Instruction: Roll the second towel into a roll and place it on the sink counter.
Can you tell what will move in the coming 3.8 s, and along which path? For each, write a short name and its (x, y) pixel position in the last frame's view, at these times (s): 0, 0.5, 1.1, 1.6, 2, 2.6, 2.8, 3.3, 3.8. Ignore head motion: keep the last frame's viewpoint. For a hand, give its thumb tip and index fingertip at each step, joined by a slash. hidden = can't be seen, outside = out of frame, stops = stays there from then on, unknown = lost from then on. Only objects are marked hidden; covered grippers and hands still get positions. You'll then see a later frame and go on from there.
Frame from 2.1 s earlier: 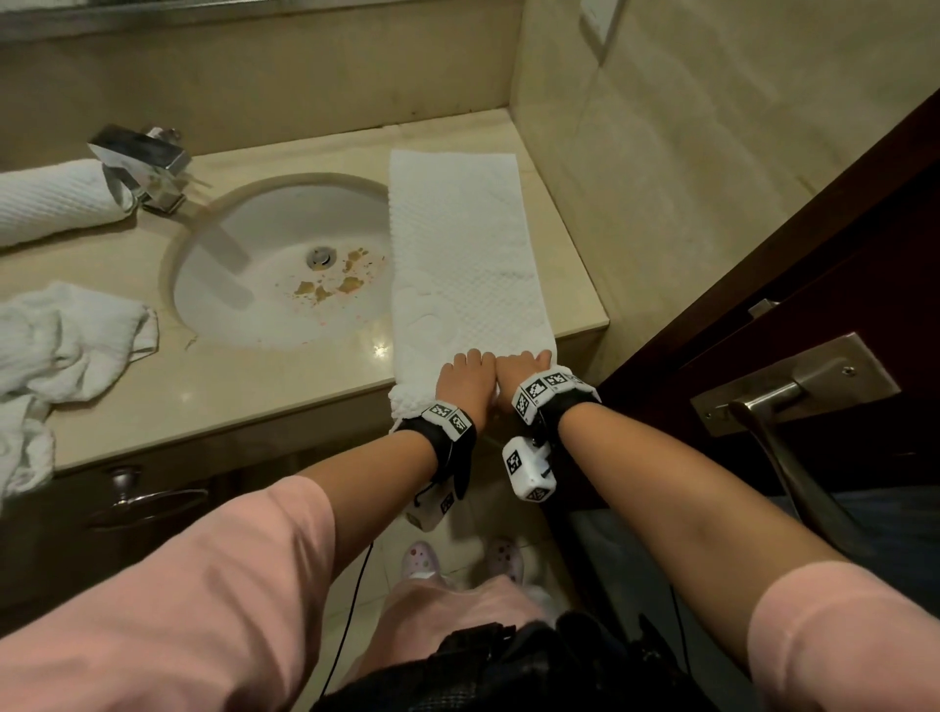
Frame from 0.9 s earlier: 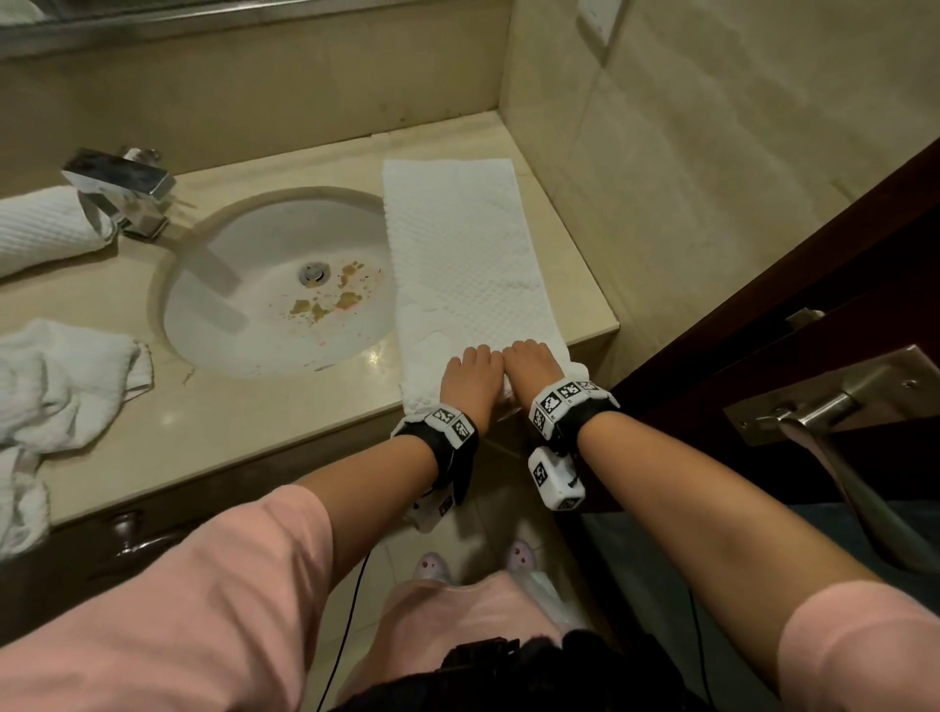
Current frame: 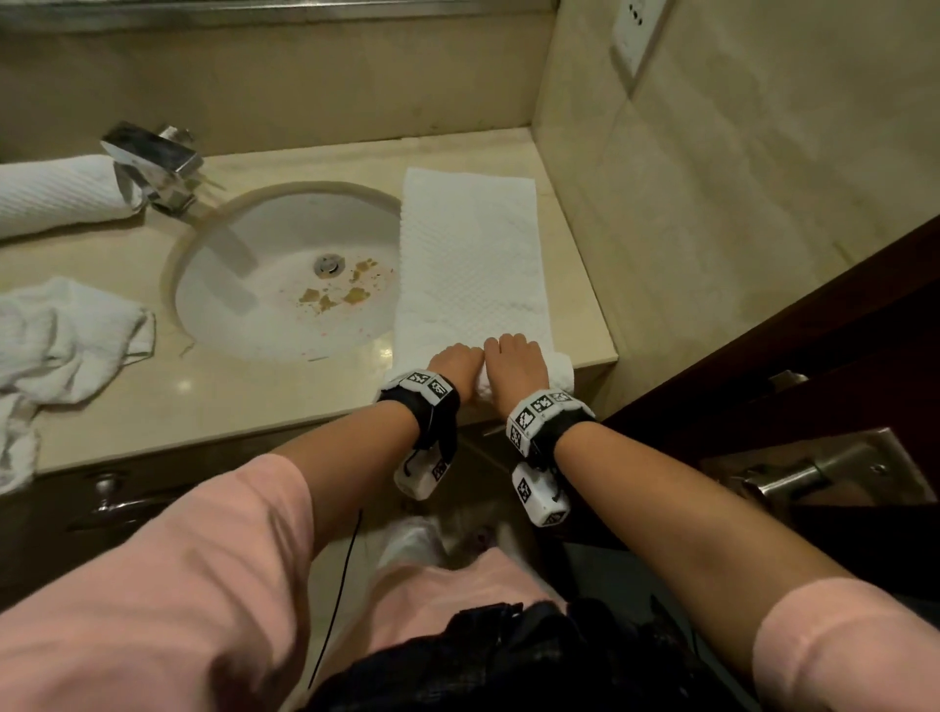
left hand: (475, 397)/(475, 369) (480, 382)/(480, 357) (473, 392)/(470, 350) (468, 383)/(470, 362) (481, 378)/(472, 356) (459, 380)/(461, 343) (463, 385)/(461, 349) (455, 356)/(462, 335) (465, 366)/(463, 333)
right hand: (496, 376)/(492, 354) (494, 369)/(496, 351) (489, 369)/(494, 348) (504, 370)/(500, 349) (504, 383)/(494, 360) (495, 372)/(485, 339) (506, 355)/(492, 337) (498, 346)/(496, 326) (504, 353)/(495, 329)

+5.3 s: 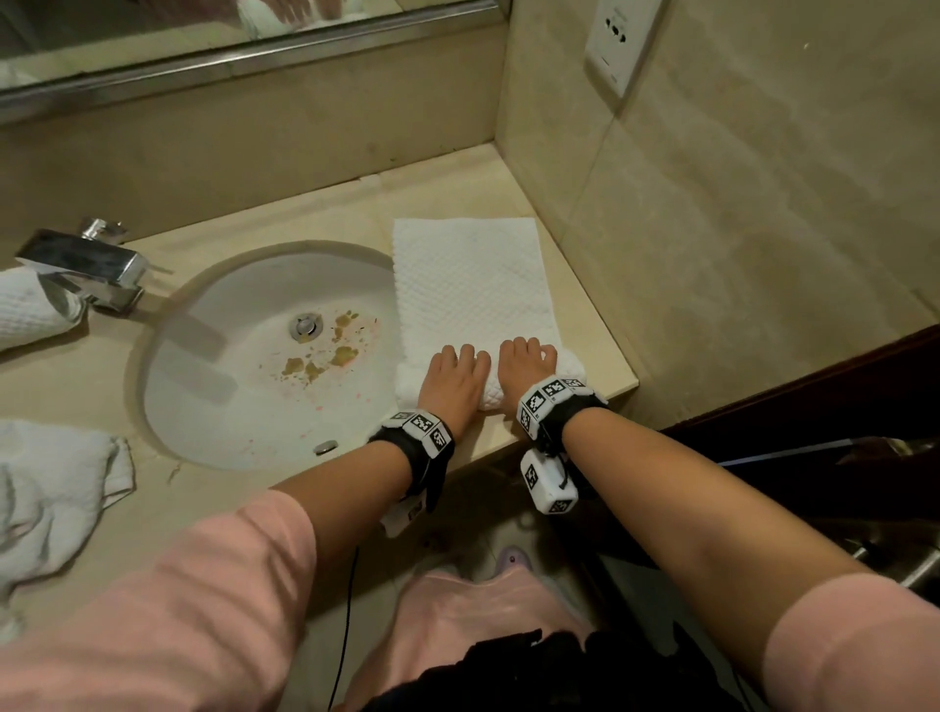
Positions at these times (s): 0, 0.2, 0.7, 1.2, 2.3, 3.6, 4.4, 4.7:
white textured towel: (476, 311) (476, 309) (476, 306) (478, 302) (470, 286) (475, 285) (474, 273) (474, 273)
left hand: (462, 417)/(465, 390) (480, 405)/(479, 364) (480, 412)/(484, 359) (478, 369)/(477, 346) (487, 365)/(476, 323) (469, 324)/(468, 295) (474, 323)/(469, 279) (464, 312)/(466, 272)
right hand: (506, 398)/(508, 351) (500, 400)/(511, 350) (509, 399)/(510, 350) (496, 378)/(504, 338) (500, 353)/(493, 313) (513, 348)/(491, 293) (484, 328)/(483, 284) (483, 319)/(483, 278)

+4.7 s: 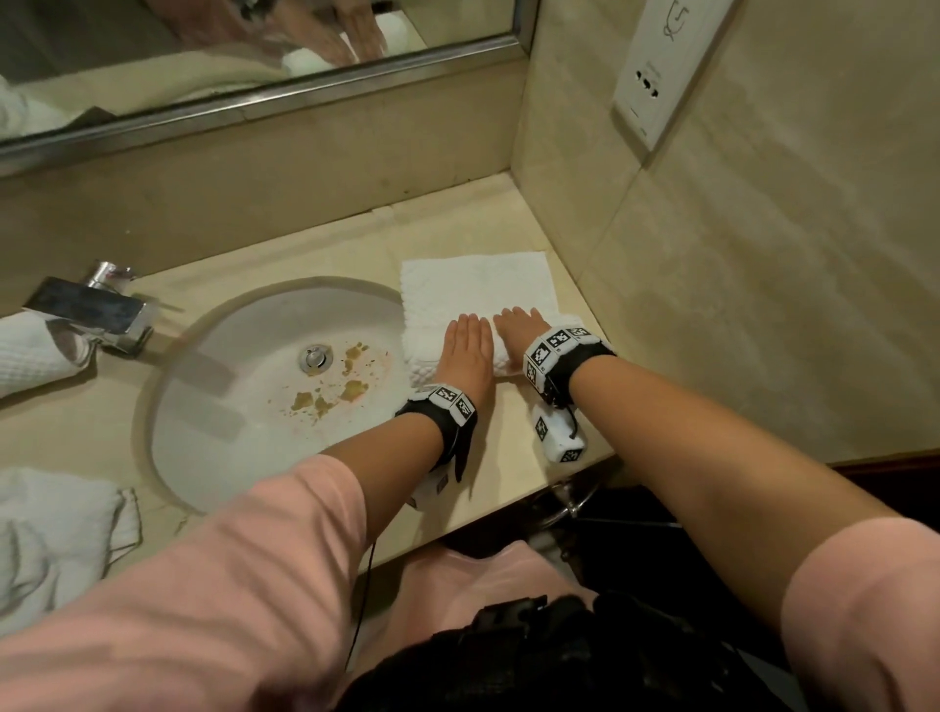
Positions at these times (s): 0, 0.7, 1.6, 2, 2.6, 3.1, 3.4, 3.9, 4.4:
white textured towel: (489, 316) (490, 316) (486, 299) (487, 297) (481, 287) (482, 282) (484, 275) (477, 263) (472, 250)
left hand: (478, 357)/(481, 316) (481, 346)/(478, 307) (472, 327)/(473, 330) (478, 351)/(471, 316) (471, 333)/(467, 294) (485, 310)/(477, 259) (471, 290)/(469, 249) (480, 295)/(463, 242) (481, 260)/(461, 221)
right hand: (498, 363)/(498, 319) (526, 383)/(507, 338) (521, 338)/(495, 291) (520, 323)/(496, 281) (513, 307)/(490, 280) (494, 301)/(486, 258) (501, 284)/(488, 259) (505, 291)/(488, 236) (485, 262)/(481, 238)

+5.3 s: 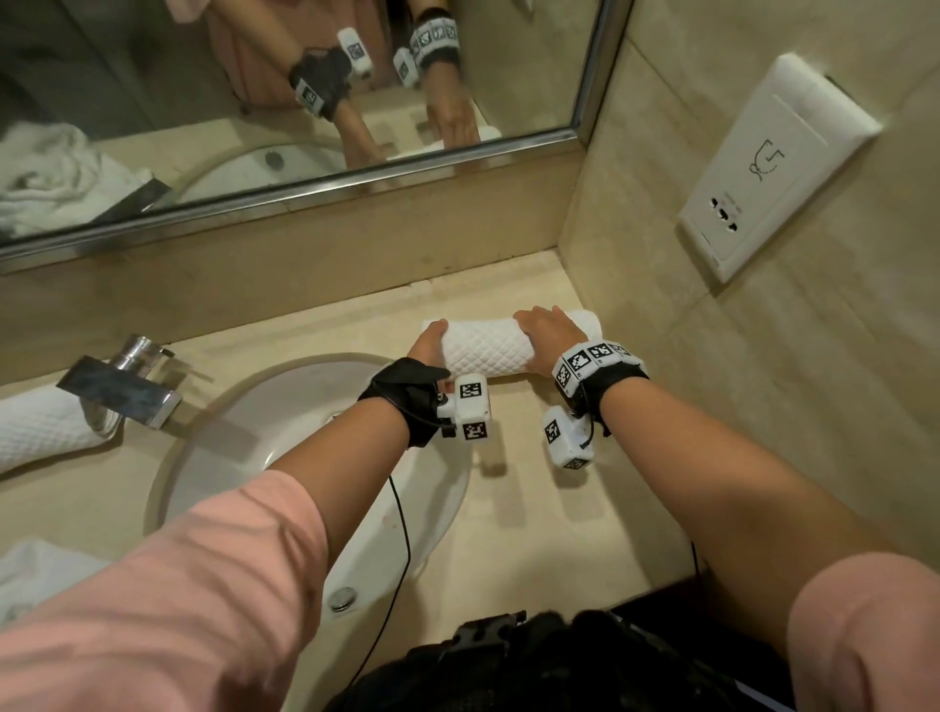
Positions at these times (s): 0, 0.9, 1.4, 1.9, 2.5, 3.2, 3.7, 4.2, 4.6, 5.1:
white textured towel: (510, 345) (513, 343) (509, 344) (503, 355) (443, 399) (228, 501) (57, 505) (5, 501) outside outside
left hand: (452, 319)/(464, 345) (453, 334)/(448, 347) (450, 325)/(444, 344) (445, 338)/(445, 354) (367, 389)/(366, 400) (91, 551)/(119, 536) outside outside outside outside
right hand: (529, 358)/(519, 320) (570, 315)/(567, 345) (558, 311)/(556, 335) (566, 336)/(572, 356) (518, 400)/(524, 424) (278, 504)/(287, 508) (81, 496)/(71, 519) (14, 485)/(58, 484) (11, 496)/(9, 520) outside/(51, 522)

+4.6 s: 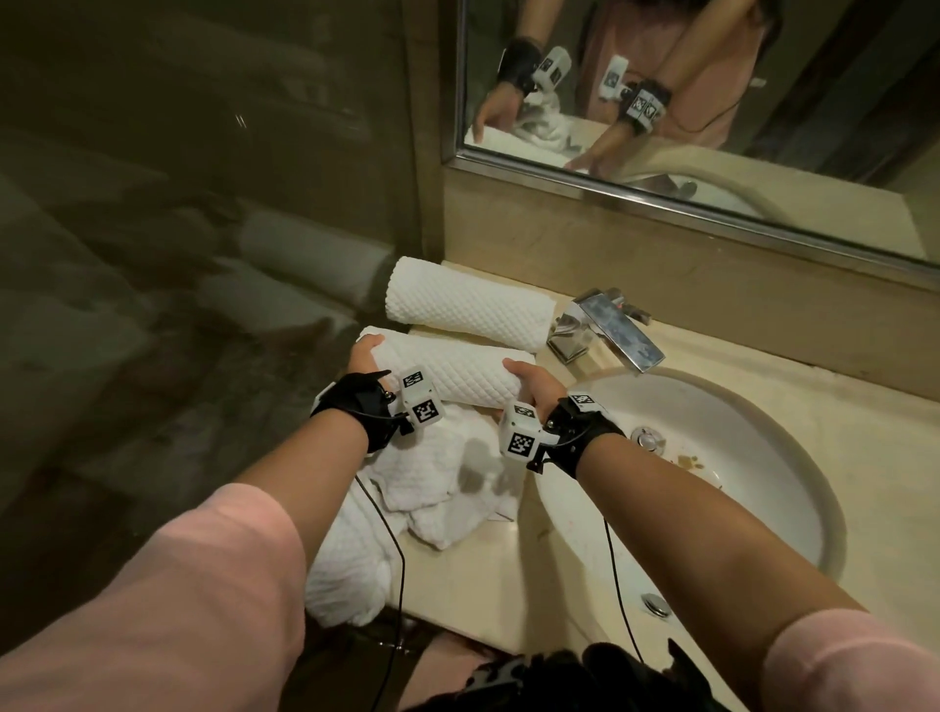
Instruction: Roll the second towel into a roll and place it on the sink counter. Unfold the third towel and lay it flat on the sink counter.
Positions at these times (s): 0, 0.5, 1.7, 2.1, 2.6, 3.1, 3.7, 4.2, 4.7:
white textured towel: (448, 368) (446, 375) (447, 373) (434, 386) stops
white textured towel: (411, 487) (411, 487) (411, 487) (411, 487) (411, 487) (417, 496) (456, 512) (514, 590) outside
left hand: (391, 336)/(401, 353) (384, 341)/(392, 357) (387, 329)/(387, 353) (394, 391)/(390, 391) (401, 427)/(390, 424) (403, 432)/(391, 425) (447, 518)/(418, 468) (513, 666)/(512, 652) outside
right hand: (504, 363)/(488, 377) (491, 380)/(488, 393) (488, 399)/(501, 413) (439, 465)/(472, 467) (472, 520)/(479, 514) (514, 512)/(514, 525) (593, 540)/(597, 544) (725, 680)/(737, 635) outside

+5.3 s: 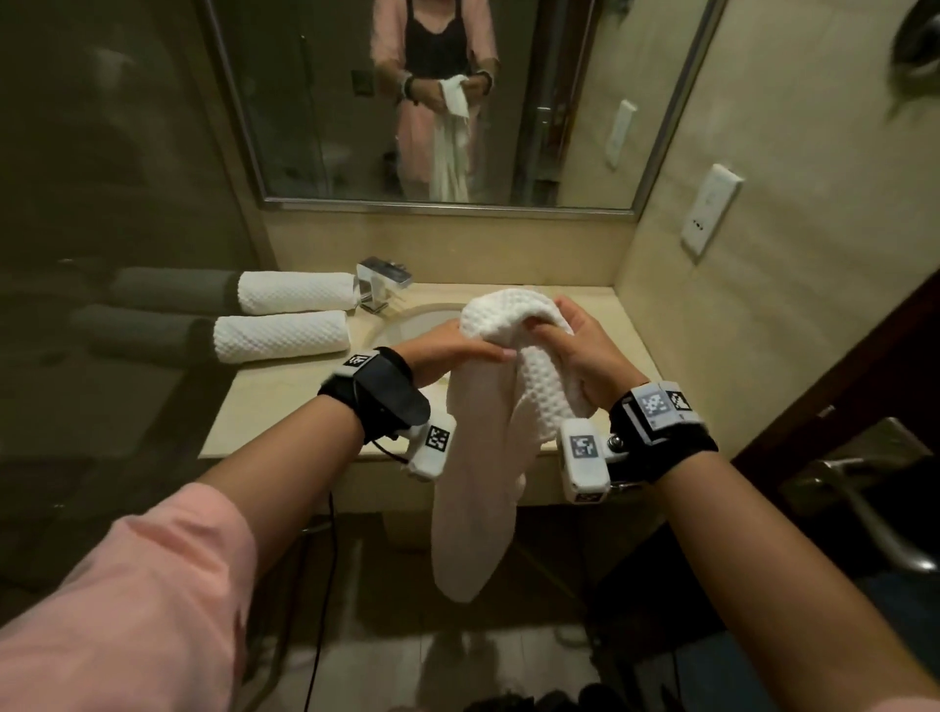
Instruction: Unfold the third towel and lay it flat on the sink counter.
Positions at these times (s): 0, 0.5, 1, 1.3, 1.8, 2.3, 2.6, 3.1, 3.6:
white textured towel: (489, 418) (496, 424) (522, 440) (539, 449) (547, 487) (523, 446) (511, 435) (499, 436) (509, 444)
left hand: (513, 356)/(522, 323) (517, 345)/(531, 330) (517, 349)/(535, 336) (537, 428)/(556, 385) (570, 360)/(579, 364) (540, 292)/(550, 311) (520, 289)/(534, 309) (457, 282)/(467, 302) (453, 283)/(451, 301)
right hand: (528, 326)/(528, 317) (555, 363)/(546, 365) (579, 366)/(568, 373) (606, 335)/(595, 324) (564, 358)/(551, 353) (557, 475)/(542, 459) (554, 463)/(537, 444) (571, 485)/(568, 465) (635, 458)/(644, 474)

